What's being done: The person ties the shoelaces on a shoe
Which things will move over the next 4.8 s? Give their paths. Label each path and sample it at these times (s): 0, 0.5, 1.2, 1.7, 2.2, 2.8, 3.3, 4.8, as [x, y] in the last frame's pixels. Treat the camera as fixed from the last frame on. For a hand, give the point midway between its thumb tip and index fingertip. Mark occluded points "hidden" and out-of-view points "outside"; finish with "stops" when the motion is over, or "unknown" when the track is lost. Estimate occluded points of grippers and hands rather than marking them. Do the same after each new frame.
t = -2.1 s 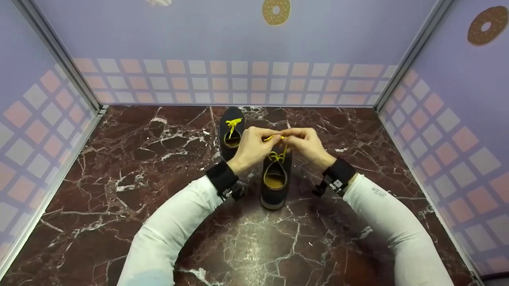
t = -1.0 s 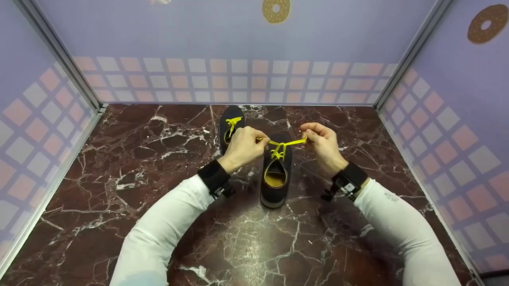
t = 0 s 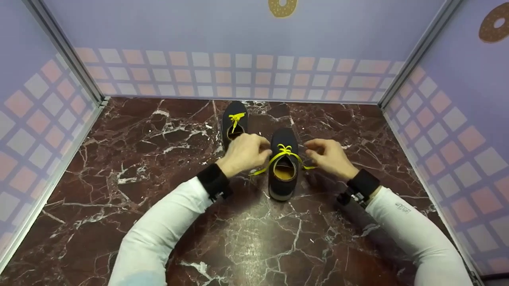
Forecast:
yellow shoelace: [285, 153] [285, 153] [286, 152] [286, 152] [288, 153] [289, 153] [289, 152] [290, 143]
left hand: [266, 148] [274, 155] [272, 156] [279, 151] [284, 145] stops
right hand: [302, 147] [294, 153] [293, 153] [294, 155] [294, 156] [295, 156] [296, 155] [283, 117]

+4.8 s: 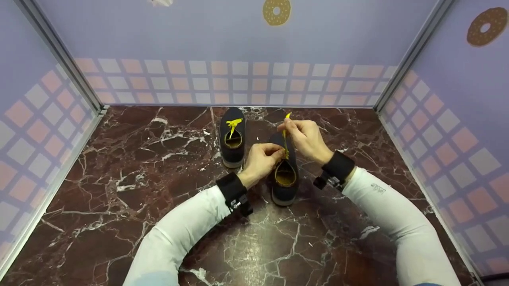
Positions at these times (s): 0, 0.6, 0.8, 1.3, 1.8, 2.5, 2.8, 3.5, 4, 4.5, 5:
yellow shoelace: [286, 148] [286, 151] [286, 152] [286, 155] [284, 157] [281, 156] [279, 156] [280, 155] [280, 156] [284, 156] [286, 157]
left hand: [283, 149] [280, 152] [277, 153] [280, 149] [282, 148] [271, 149] [265, 158] [261, 160] [271, 156] [289, 168] [295, 168]
right hand: [279, 122] [254, 132] [258, 140] [277, 140] [282, 147] stops

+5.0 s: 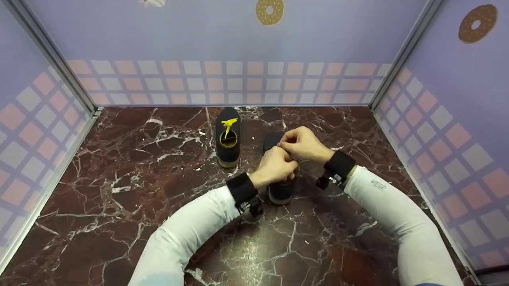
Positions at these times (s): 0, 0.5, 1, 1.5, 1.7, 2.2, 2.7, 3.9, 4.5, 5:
left hand: [291, 166] [288, 167] [275, 148] [277, 146] [278, 145] [276, 146] [277, 148] [280, 147] [277, 149] [264, 151]
right hand: [278, 144] [280, 144] [278, 144] [278, 144] [279, 148] [280, 154] [283, 153] [281, 151] [284, 149] [291, 151]

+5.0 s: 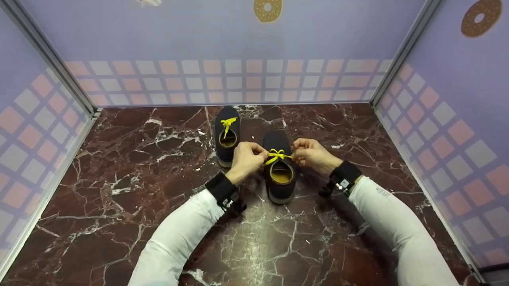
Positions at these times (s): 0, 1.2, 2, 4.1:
dark sneaker with yellow laces: [279, 168] [279, 168] [279, 168] [267, 145]
yellow shoelace: [278, 156] [278, 154] [280, 155] [266, 134]
left hand: [264, 151] [267, 151] [274, 149] [256, 135]
right hand: [291, 150] [280, 154] [278, 144] [265, 131]

